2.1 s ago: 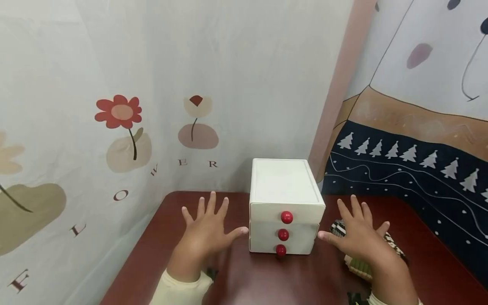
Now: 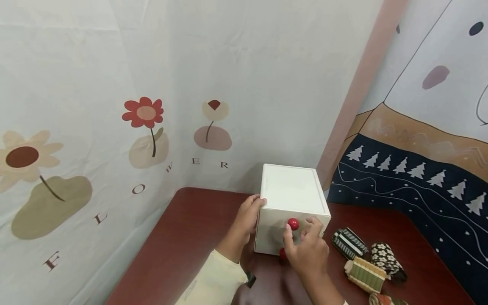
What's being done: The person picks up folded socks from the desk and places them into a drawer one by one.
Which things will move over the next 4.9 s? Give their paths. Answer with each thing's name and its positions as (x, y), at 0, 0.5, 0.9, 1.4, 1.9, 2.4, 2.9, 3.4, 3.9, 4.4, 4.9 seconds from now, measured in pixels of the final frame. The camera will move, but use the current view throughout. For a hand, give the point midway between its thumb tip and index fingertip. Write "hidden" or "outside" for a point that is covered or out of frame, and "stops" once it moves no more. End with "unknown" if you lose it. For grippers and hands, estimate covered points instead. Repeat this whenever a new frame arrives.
white drawer with red knob: (293, 219) (293, 221) (293, 223) (294, 228) (294, 233) (295, 237) stops
right hand: (293, 224) (287, 225) (287, 228) (286, 237) (286, 248) (287, 258) (290, 266) (337, 270) (369, 259) (363, 265) (356, 274)

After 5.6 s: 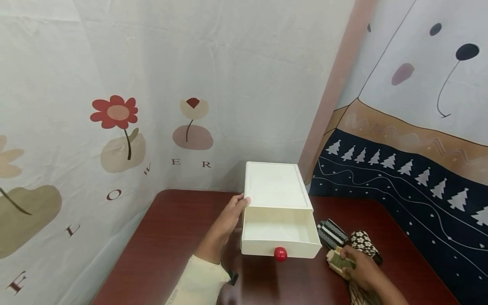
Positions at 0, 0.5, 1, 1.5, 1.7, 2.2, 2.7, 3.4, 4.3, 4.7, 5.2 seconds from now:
green and orange striped folded socks: (342, 263) (342, 262) (340, 259) (339, 246) (338, 240) (339, 228) (332, 217) (279, 211) (256, 221) stops
right hand: (336, 266) (335, 266) (334, 263) (334, 254) (333, 248) (333, 233) (324, 221) (269, 218) (252, 229) stops

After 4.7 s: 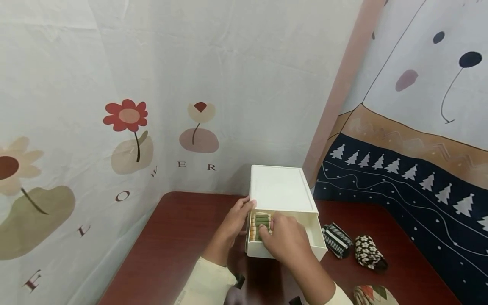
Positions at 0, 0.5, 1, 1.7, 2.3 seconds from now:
right hand: (260, 232) (258, 232) (266, 225) (299, 218) (331, 224)

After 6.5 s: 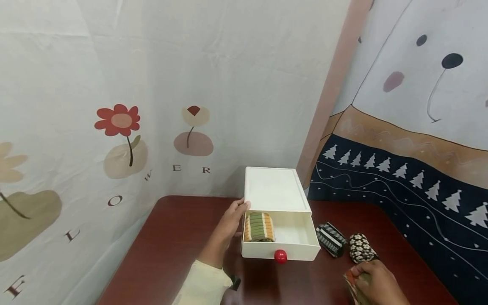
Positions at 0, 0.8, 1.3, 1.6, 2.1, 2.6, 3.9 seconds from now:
beige argyle folded socks: (356, 286) (355, 257) (353, 236) (337, 218) (308, 211) (295, 221) (290, 227)
right hand: (350, 279) (344, 253) (340, 236) (325, 222) (298, 219) (288, 230) (286, 231)

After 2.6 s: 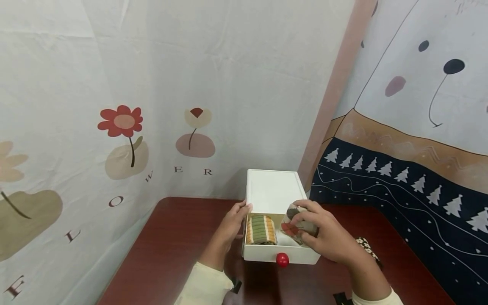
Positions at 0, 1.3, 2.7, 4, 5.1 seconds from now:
white drawer with red knob: (281, 241) (281, 241) (282, 242) (281, 229) (279, 223)
right hand: (290, 233) (288, 234) (285, 254) (274, 240) (272, 228)

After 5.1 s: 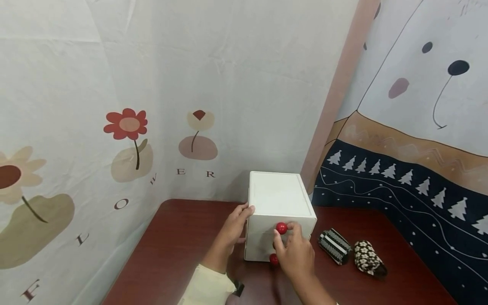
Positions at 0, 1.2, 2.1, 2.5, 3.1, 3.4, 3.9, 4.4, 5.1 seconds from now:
white drawer with red knob: (270, 241) (276, 244) (280, 251) stops
right hand: (275, 231) (272, 255) (275, 271) (277, 276) (285, 279) (318, 249) (331, 242) (327, 242) (326, 246)

